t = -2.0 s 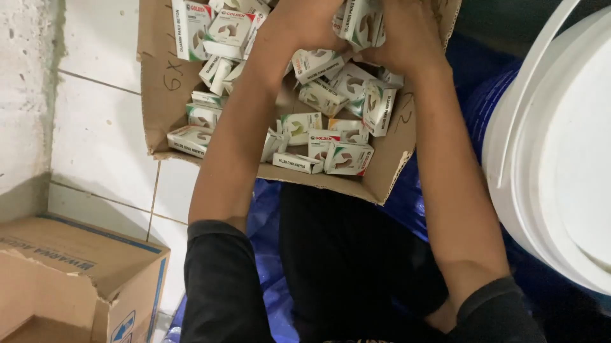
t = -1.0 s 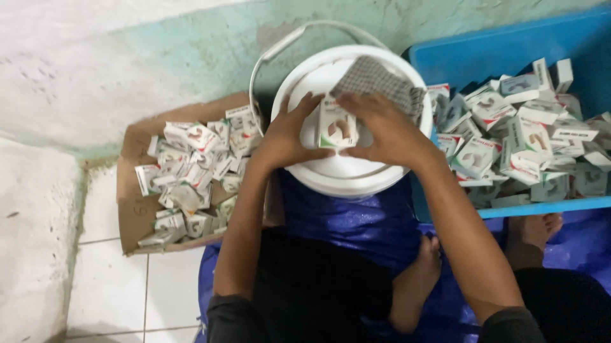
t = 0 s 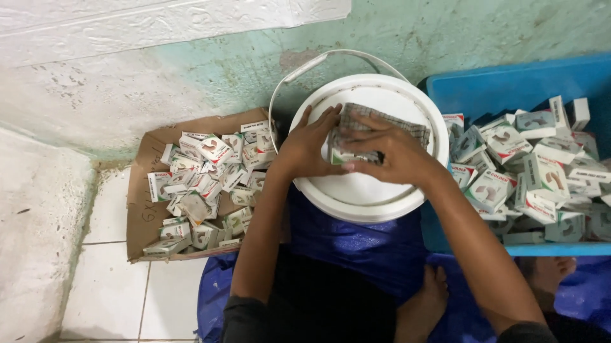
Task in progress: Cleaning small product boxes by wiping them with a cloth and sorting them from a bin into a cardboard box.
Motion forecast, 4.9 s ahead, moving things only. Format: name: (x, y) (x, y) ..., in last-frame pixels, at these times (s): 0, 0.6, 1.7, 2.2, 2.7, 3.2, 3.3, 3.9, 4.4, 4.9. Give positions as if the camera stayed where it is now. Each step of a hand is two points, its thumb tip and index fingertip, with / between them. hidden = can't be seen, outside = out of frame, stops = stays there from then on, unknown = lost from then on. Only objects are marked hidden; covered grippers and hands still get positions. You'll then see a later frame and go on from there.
right hand: (343, 169)/(339, 149) (346, 183)/(338, 160) (342, 181)/(337, 142) (346, 184)/(337, 157) (344, 183)/(336, 151) (342, 183)/(337, 144) (346, 184)/(339, 157) (342, 175)/(337, 150) (344, 185)/(336, 156) (347, 185)/(337, 153)

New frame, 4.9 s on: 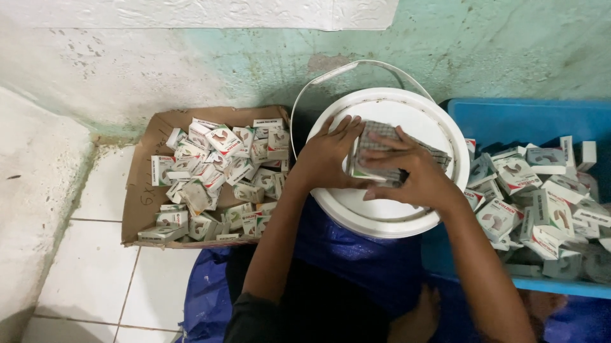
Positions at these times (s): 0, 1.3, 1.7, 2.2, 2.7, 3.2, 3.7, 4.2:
grey checked cloth: (399, 152) (398, 154) (401, 149) (402, 161) (408, 157) (413, 156) (406, 163) (403, 162)
right hand: (364, 198)/(359, 164) (363, 190)/(359, 163) (366, 170)/(364, 147) (376, 162)/(376, 177) (382, 154)/(385, 172) (386, 147)/(388, 164) (383, 153)/(389, 176) (374, 171)/(378, 177)

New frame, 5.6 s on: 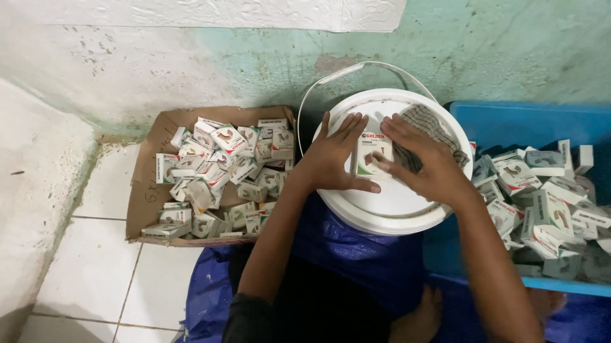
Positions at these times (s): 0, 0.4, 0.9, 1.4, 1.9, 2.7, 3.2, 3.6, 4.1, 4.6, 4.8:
small white product box: (374, 156) (375, 152) (375, 172) (380, 168) (370, 159) stops
grey checked cloth: (425, 139) (422, 140) (422, 140) (422, 140) (422, 140) (395, 147) (391, 151) (391, 157) (398, 149) (391, 154) (394, 153)
left hand: (380, 194)/(368, 122) (379, 182)/(365, 123) (377, 164)/(374, 152) (375, 165)/(380, 148) (373, 186)/(365, 136) (379, 185)/(369, 128) stops
right hand: (379, 169)/(379, 129) (375, 176)/(385, 127) (389, 152)/(400, 139) (394, 159)/(382, 164) (370, 185)/(359, 152) (376, 166)/(371, 143) (371, 189)/(367, 161) (371, 204)/(361, 171) (370, 186)/(367, 149) (371, 190)/(363, 163) (369, 193)/(365, 160)

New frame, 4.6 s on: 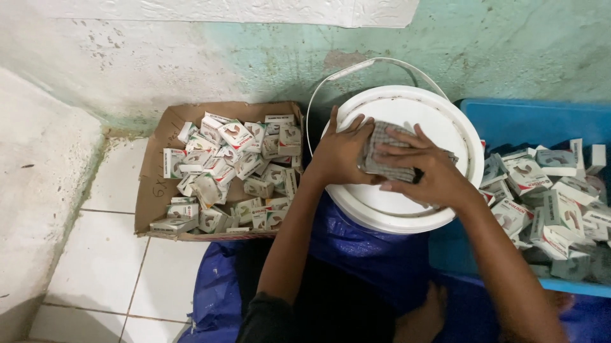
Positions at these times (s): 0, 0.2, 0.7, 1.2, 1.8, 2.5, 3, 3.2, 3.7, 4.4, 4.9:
grey checked cloth: (403, 153) (406, 152) (409, 152) (404, 156) (405, 156) (409, 161) (410, 149) (410, 153) (415, 146) (408, 155) (411, 153)
right hand: (380, 188)/(373, 161) (379, 191)/(375, 158) (398, 159)/(379, 149) (403, 154)/(384, 162) (405, 152)/(382, 159) (398, 157)/(383, 165) (389, 168)/(378, 162) (395, 163)/(385, 167) (390, 160)/(378, 149) (395, 159)/(383, 170) (395, 163)/(382, 165)

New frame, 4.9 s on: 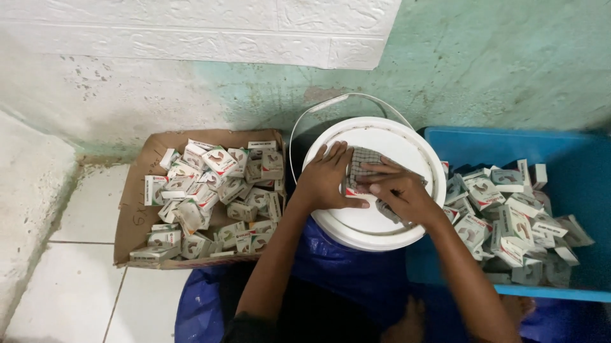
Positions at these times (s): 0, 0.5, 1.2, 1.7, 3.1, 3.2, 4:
grey checked cloth: (383, 179) (382, 177) (382, 173) (388, 168) (381, 174) (384, 170) (379, 174)
right hand: (371, 187)/(359, 189) (370, 185)/(360, 189) (365, 219)/(353, 188) (366, 212)/(359, 176) (361, 214)/(357, 194) (355, 209)/(354, 177) (359, 219)/(355, 196)

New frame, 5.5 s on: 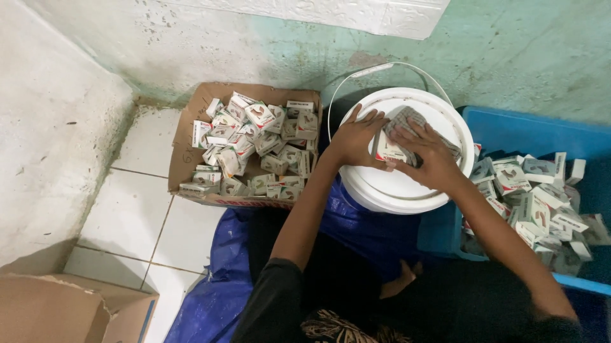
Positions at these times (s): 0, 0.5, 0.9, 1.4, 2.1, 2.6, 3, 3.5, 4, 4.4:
right hand: (389, 165)/(392, 139) (395, 175)/(393, 154) (397, 173)/(395, 146) (399, 170)/(397, 154) (399, 166)/(398, 154) (399, 169)/(397, 154) (400, 165)/(397, 154) (400, 170)/(399, 159) (392, 176)/(393, 150) (391, 179)/(390, 158)

